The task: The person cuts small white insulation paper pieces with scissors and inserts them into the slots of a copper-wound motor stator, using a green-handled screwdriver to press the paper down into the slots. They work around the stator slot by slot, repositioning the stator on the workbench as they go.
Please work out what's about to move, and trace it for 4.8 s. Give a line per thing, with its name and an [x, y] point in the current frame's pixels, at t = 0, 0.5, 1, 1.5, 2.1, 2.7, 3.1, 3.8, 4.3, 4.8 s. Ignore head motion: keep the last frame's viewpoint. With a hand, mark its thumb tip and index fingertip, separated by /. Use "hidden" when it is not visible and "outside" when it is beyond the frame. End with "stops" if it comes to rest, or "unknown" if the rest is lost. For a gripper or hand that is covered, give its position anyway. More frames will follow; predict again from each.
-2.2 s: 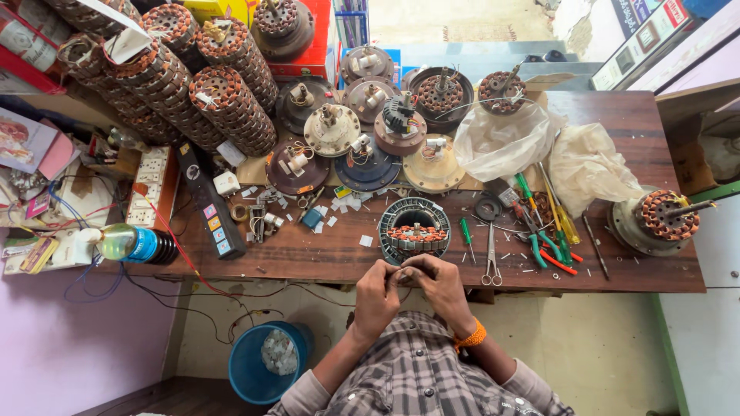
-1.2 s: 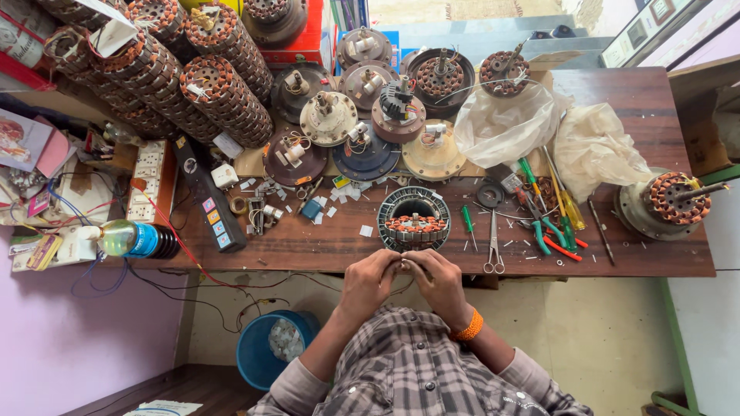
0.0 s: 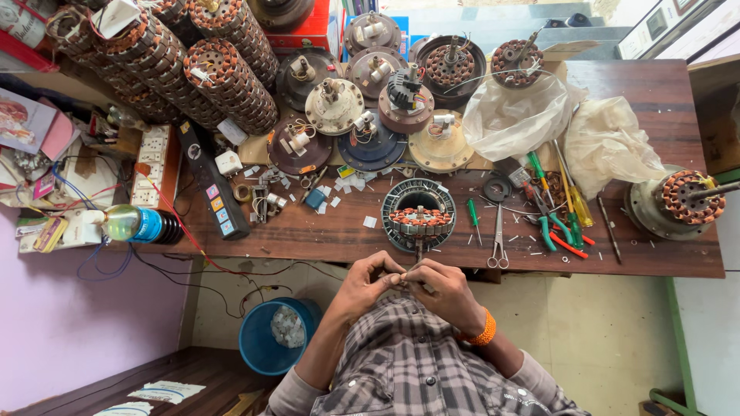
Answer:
small folded white insulation paper: [402, 277] [397, 276] [402, 269] [406, 275] [410, 282] [471, 241] [445, 214] [434, 215] [431, 211] [427, 217]
left hand: [399, 278]/[400, 275] [397, 278]/[391, 277] [398, 269]/[394, 268] [396, 270]/[390, 265] [409, 284]/[403, 278] [436, 234]/[444, 202] [432, 223]/[436, 196] [429, 224]/[434, 200] [422, 220]/[427, 202] [422, 225]/[424, 205]
right hand: [408, 283]/[408, 277] [405, 283]/[404, 272] [408, 265]/[406, 260] [398, 270]/[395, 271] [409, 285]/[408, 287] [473, 239]/[477, 236] [453, 214]/[453, 210] [447, 216]/[441, 213] [439, 215]/[439, 208] [437, 225]/[433, 216]

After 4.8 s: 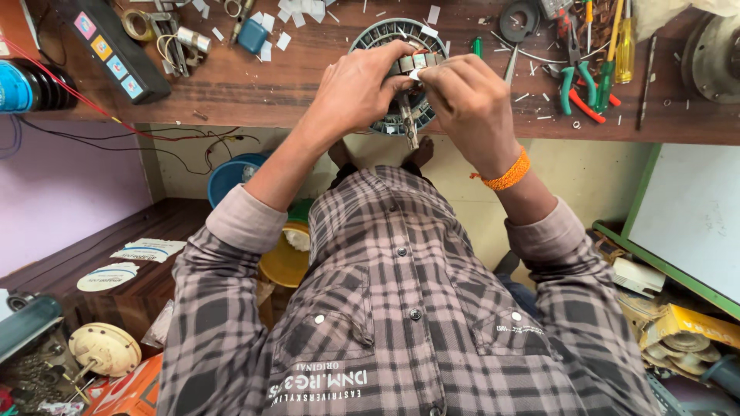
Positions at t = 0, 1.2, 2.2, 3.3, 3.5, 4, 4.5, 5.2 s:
copper-wound motor stator with shaft: [410, 69] [407, 101] [401, 99] [399, 113] [399, 109] stops
left hand: [407, 81]/[412, 47] [415, 127]/[408, 87] [415, 118]/[399, 93] [371, 121]/[387, 113] [375, 115]/[389, 106] [404, 132]/[408, 105] [403, 131]/[400, 103] [407, 130]/[396, 105]
right hand: [429, 85]/[425, 73] [424, 123]/[422, 93] [414, 116]/[416, 89] [415, 151]/[403, 111] [418, 147]/[404, 106] [420, 133]/[411, 96] [418, 133]/[409, 98] [409, 138]/[410, 104]

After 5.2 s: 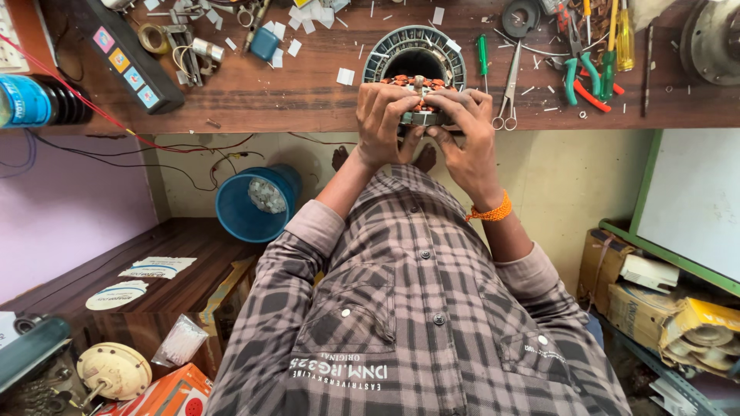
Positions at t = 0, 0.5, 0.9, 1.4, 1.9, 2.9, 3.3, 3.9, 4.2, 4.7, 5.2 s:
copper-wound motor stator with shaft: [419, 98] [427, 100] [419, 98] [414, 97] [416, 99] [421, 101] [421, 100] [425, 95] [421, 97] [419, 94] [407, 85]
green-handled screwdriver: [482, 61] [482, 61] [482, 61] [469, 54] [521, 53] [471, 118] [459, 124] [494, 137] [470, 146] [483, 135] [470, 103]
left hand: [426, 123]/[414, 98] [413, 135]/[418, 95] [403, 122]/[406, 92] [406, 134]/[405, 91] [414, 124]/[418, 96] [416, 136]/[418, 97] [423, 136]/[430, 103] [418, 138]/[434, 100] [419, 129]/[433, 96] [411, 114]/[431, 90] [410, 102]/[415, 68]
right hand: [427, 132]/[429, 97] [502, 100]/[498, 88] [478, 56]/[490, 21] [464, 57]/[467, 16] [511, 33]/[515, 30] [447, 126]/[464, 102] [440, 115]/[440, 107] [464, 127]/[479, 119] [443, 132]/[451, 130] [449, 123]/[457, 119] [438, 93]/[443, 84]

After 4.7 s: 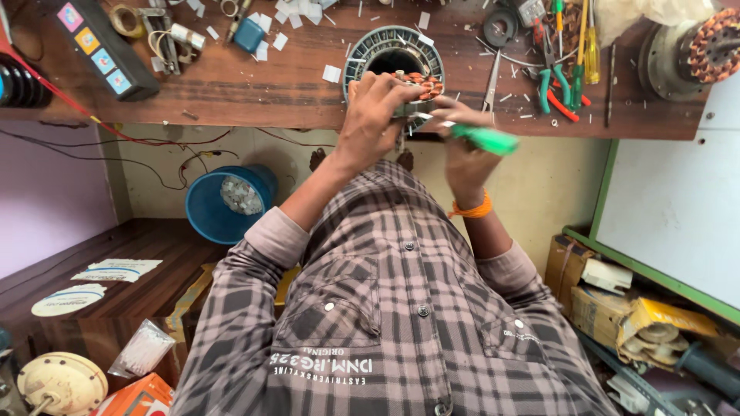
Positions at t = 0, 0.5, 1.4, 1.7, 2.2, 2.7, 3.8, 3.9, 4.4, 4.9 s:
copper-wound motor stator with shaft: [408, 94] [396, 84] [412, 83] [412, 83] [416, 90] [425, 80] [416, 75] stops
green-handled screwdriver: [473, 134] [461, 102] [489, 91] [471, 113] [493, 85] hidden [560, 3] stops
white insulation paper square: [332, 74] [332, 74] [332, 74] [332, 74] [332, 74] [332, 74] [332, 74] [332, 74] [326, 68] [315, 60]
left hand: [400, 113]/[421, 89] [399, 100]/[406, 67] [411, 101]/[430, 64] [409, 101]/[432, 67] [405, 108]/[424, 78] [401, 114]/[413, 68] [315, 73]/[317, 54] [307, 82]/[309, 73] [341, 60]/[333, 35] [318, 43]/[314, 30]
right hand: [439, 122]/[446, 119] [428, 92]/[434, 83] [456, 87]/[468, 80] [440, 102]/[442, 96] [465, 96]/[471, 86] [452, 89]/[454, 61] [462, 120]/[465, 101] [478, 131]/[476, 123] [488, 139]/[483, 137] [488, 117]/[492, 116]

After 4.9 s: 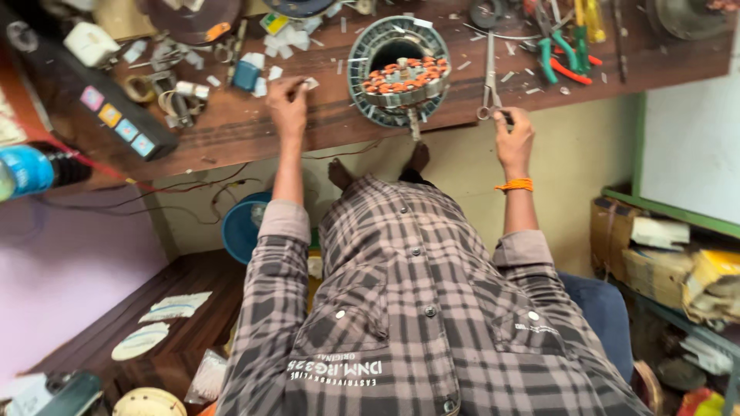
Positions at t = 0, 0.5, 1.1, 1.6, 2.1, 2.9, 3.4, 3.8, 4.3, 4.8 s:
steel scissors: [490, 81] [489, 80] [491, 87] [548, 95] [382, 163] [367, 167] [440, 140] [441, 133] [442, 119] [384, 174]
white insulation paper square: [310, 83] [295, 70] [289, 65] [264, 68] [346, 106] [349, 119] [369, 142] [397, 152] [381, 136] [363, 119]
left hand: [309, 66]/[303, 55] [304, 49]/[291, 54] [298, 40]/[293, 28] [264, 56]/[254, 49] [340, 102]/[338, 91] [339, 107]/[344, 107] [374, 145]/[353, 86] [400, 154]/[393, 130] [399, 155]/[413, 138] [354, 111]/[357, 103]
right hand: [492, 99]/[495, 97] [488, 102]/[494, 90] [485, 113]/[502, 84] [491, 131]/[492, 115] [403, 206]/[388, 183] [404, 207]/[399, 199] [408, 163]/[407, 129] [409, 155]/[412, 138] [406, 147]/[410, 125] [405, 221]/[383, 193]

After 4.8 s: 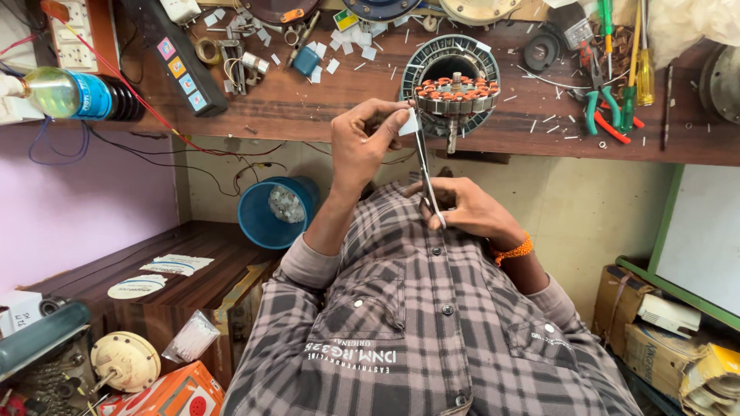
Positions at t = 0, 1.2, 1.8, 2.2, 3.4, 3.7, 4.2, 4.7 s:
steel scissors: [424, 165] [439, 152] [429, 161] [476, 156] [439, 172] [436, 167] [436, 163] [492, 163]
white insulation paper square: [408, 122] [392, 96] [406, 118] [381, 93] [424, 126] [420, 123] [421, 123] [412, 117]
left hand: [402, 112]/[407, 106] [389, 100]/[383, 87] [398, 108]/[402, 105] [370, 96]/[378, 94] [417, 120]/[421, 111] [411, 117]/[415, 110] [414, 116]/[417, 111] [405, 107]/[411, 99]
right hand: [423, 229]/[408, 198] [429, 215]/[423, 187] [431, 222]/[425, 200] [436, 199]/[433, 162] [436, 232]/[427, 206] [434, 227]/[426, 202] [437, 224]/[435, 206] [470, 186]/[465, 174]

